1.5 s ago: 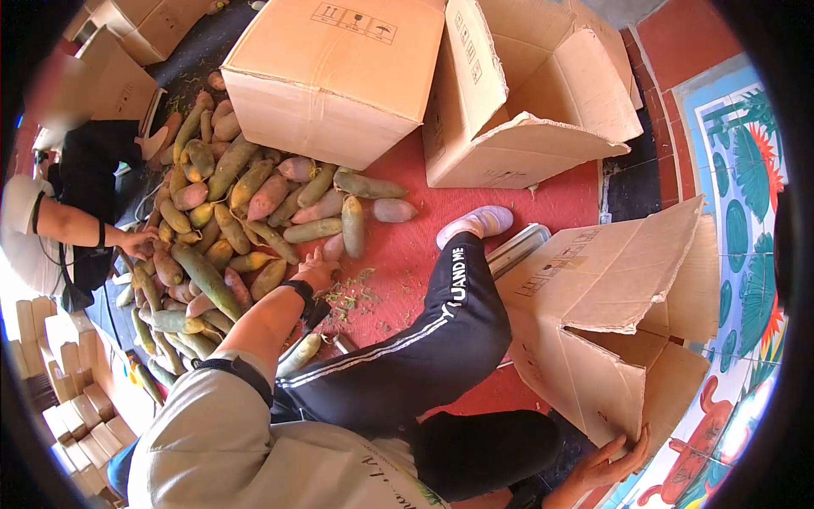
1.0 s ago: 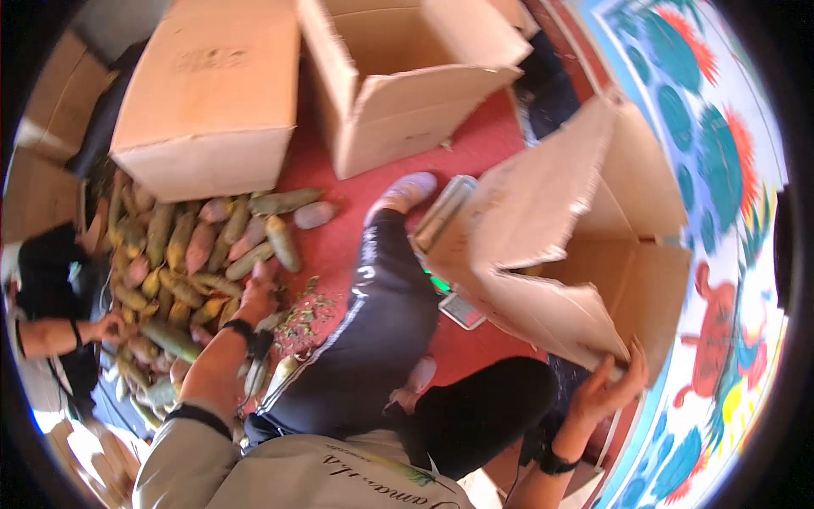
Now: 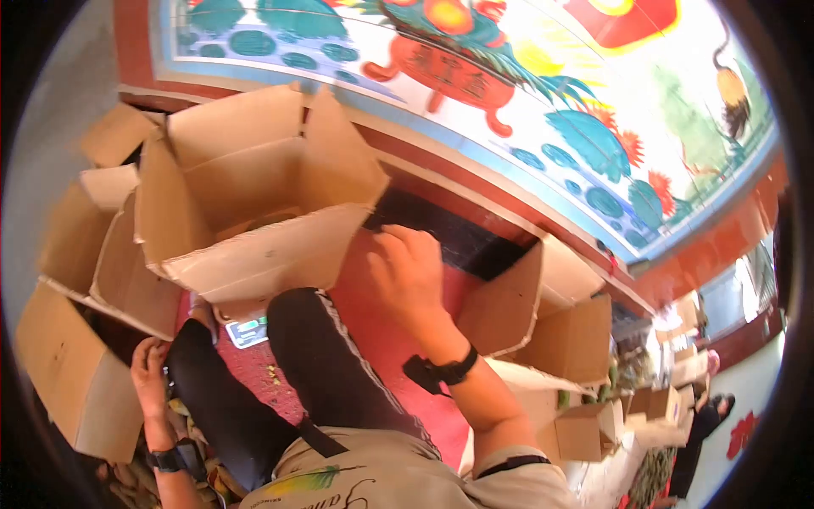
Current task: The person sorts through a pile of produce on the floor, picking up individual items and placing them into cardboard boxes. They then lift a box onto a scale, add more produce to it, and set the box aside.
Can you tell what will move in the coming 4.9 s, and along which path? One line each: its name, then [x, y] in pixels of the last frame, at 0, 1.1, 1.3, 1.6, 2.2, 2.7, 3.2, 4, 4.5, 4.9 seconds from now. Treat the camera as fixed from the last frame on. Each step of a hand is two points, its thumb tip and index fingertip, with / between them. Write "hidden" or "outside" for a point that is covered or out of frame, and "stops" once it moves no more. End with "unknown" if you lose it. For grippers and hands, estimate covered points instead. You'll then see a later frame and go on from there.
left hand: [153, 348]/[156, 339] [127, 332]/[116, 321] [130, 331]/[119, 319] [129, 327]/[119, 313] [197, 315]/[163, 267] [178, 310]/[155, 267] [98, 299]/[84, 296] [146, 190]/[151, 200] [152, 235]/[160, 243] [164, 215]/[174, 222]
right hand: [378, 259]/[386, 240] [353, 225]/[357, 206] [345, 223]/[349, 209] [347, 232]/[351, 221] [325, 237]/[329, 216] [326, 229]/[332, 212] [326, 232]/[330, 214] [361, 151]/[373, 135] [357, 175]/[366, 178] [362, 177]/[374, 182]

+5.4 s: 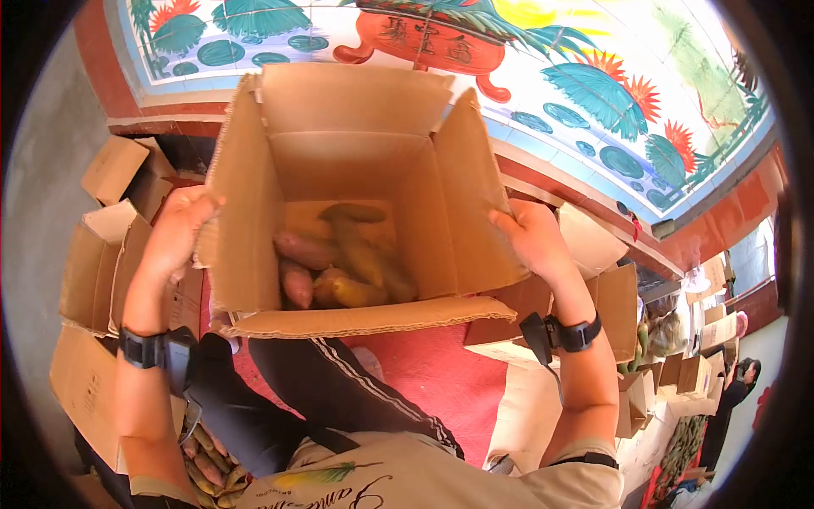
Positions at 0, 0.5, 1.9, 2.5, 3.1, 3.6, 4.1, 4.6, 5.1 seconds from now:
open cardboard box with ragged flaps: [356, 210] [451, 246] [444, 294] [444, 294] [444, 294] [444, 294] [444, 294] [444, 294] [513, 381]
open cardboard box with printed symbols: [585, 286] [585, 286] [616, 319] [591, 108] [129, 203] [129, 250] [163, 243] [202, 235] [232, 235]
left hand: [221, 197]/[233, 206] [361, 245]/[357, 259] [227, 326]/[232, 329] [221, 339]/[220, 328] [202, 348]/[166, 317] [209, 344]/[178, 315] [203, 345]/[180, 317] [213, 329]/[207, 315] [207, 330]/[201, 319]
right hand: [494, 216]/[499, 221] [544, 264]/[555, 271] [683, 306]/[692, 300] unknown

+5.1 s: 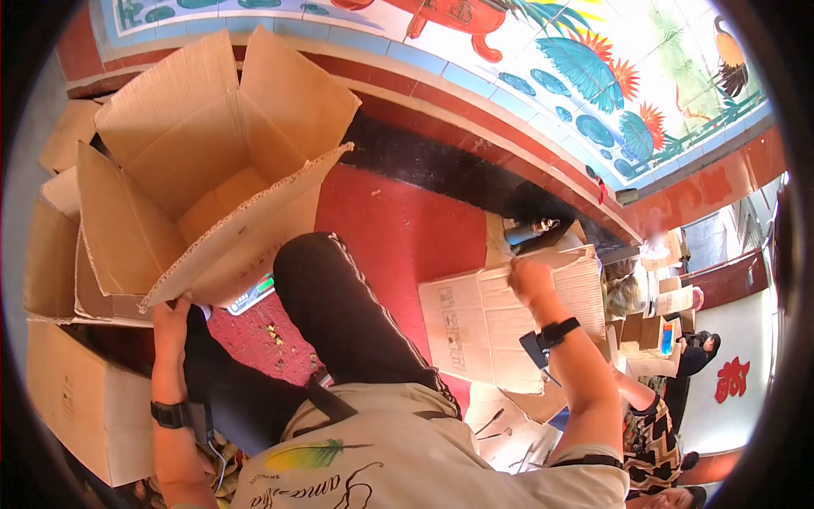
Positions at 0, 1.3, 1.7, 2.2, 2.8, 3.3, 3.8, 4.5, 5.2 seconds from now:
open cardboard box with printed symbols: [216, 178] [210, 173] [214, 169] [217, 162] [204, 167] [210, 178] [214, 166] [214, 154] [229, 147]
left hand: [185, 293]/[177, 282] [183, 286]/[173, 274] [178, 289]/[165, 279] [168, 294]/[149, 275] [169, 289]/[153, 272] [174, 284]/[155, 263] [167, 265]/[158, 254] [176, 283]/[163, 271] [178, 286]/[165, 271]
right hand: [512, 275]/[515, 271] [512, 352]/[515, 348] [439, 248]/[437, 235] [383, 201]/[383, 181] [326, 180]/[326, 152] [322, 193]/[314, 173] [321, 195]/[311, 169] [310, 181]/[305, 165] [323, 170]/[316, 151]

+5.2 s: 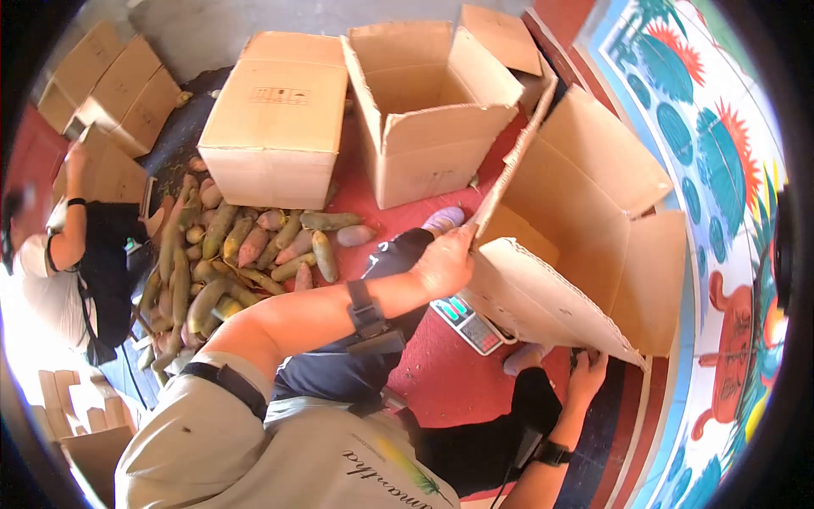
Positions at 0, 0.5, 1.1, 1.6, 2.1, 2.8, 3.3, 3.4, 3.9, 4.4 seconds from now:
open cardboard box with printed symbols: [572, 242] [568, 230] [544, 227] [546, 233] [552, 236] [571, 242] stops
left hand: [463, 254]/[472, 233] [471, 251]/[479, 207] [459, 238]/[471, 205] [459, 244]/[471, 213] [472, 257]/[480, 221] [474, 275]/[479, 224] [483, 285]/[486, 238] [475, 279]/[485, 238] [293, 263]/[292, 258] [258, 334]/[258, 313]
right hand: [584, 354]/[597, 339] [592, 363]/[609, 351] [584, 383]/[596, 375] [578, 371]/[593, 361] [580, 363]/[602, 347] [593, 366]/[617, 353] [591, 367]/[622, 354] [593, 369]/[623, 357] [598, 386]/[612, 374] [595, 378]/[605, 366]

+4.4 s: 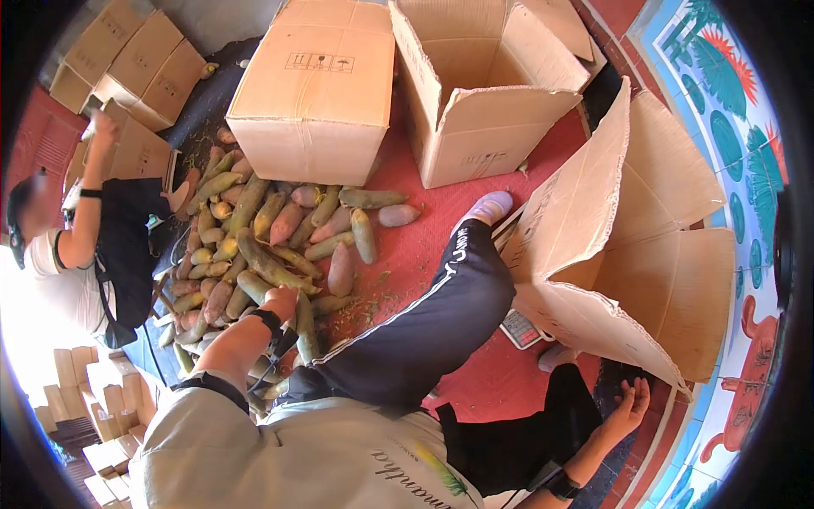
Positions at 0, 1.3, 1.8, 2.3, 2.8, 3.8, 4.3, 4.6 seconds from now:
pale green vegetable with yellow tip: hidden [665, 193] [619, 293] hidden hidden hidden hidden hidden
left hand: [289, 317]/[290, 295] [611, 164]/[586, 157] [614, 303]/[636, 276] [615, 291]/[621, 284] [453, 235]/[474, 220] [296, 310]/[294, 303] [271, 306]/[265, 289] [255, 291]/[239, 269]
right hand: [633, 390]/[643, 379] [621, 364]/[651, 375] [626, 363]/[653, 370] [629, 359]/[660, 367] [634, 353]/[663, 363] [674, 350]/[689, 349] [640, 363]/[683, 362] [628, 392]/[662, 390]

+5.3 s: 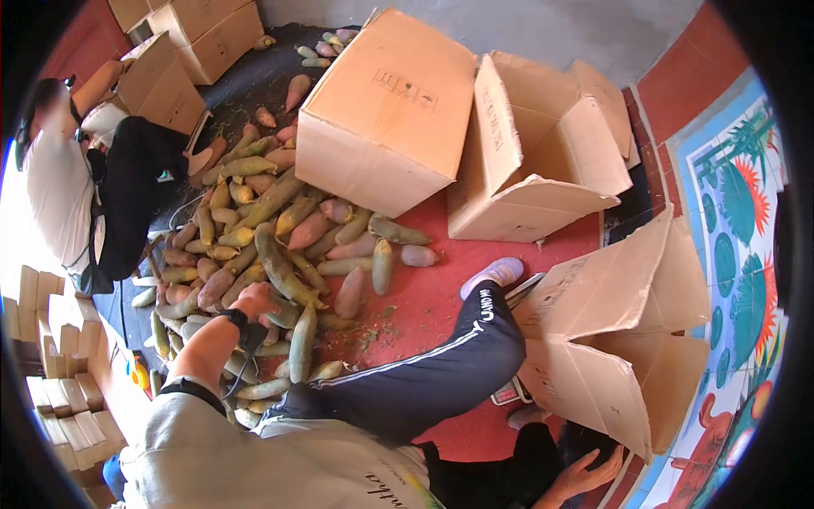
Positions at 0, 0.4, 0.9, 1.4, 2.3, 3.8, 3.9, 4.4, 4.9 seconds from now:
thick green vegetable with orange tip: [277, 309] [334, 289] [702, 381] [617, 378] hidden hidden hidden hidden hidden
long olive-green vegetable: [280, 268] [280, 268] [280, 268] [280, 268] [280, 268] [410, 272] [466, 239] [672, 391] [631, 383]
left hand: [280, 314]/[270, 290] [321, 287]/[310, 256] [667, 357]/[673, 288] [605, 369]/[626, 347] [357, 268]/[361, 254] [385, 294]/[357, 272] [432, 263]/[411, 244] [655, 384]/[645, 351] [635, 363]/[625, 350]
right hand: [602, 450]/[619, 448] [640, 443]/[665, 444] [616, 433]/[633, 437] [618, 431]/[633, 436] [628, 426]/[647, 428] [624, 431]/[642, 433] [623, 434]/[640, 433] [620, 434]/[635, 433] [623, 431]/[641, 428]

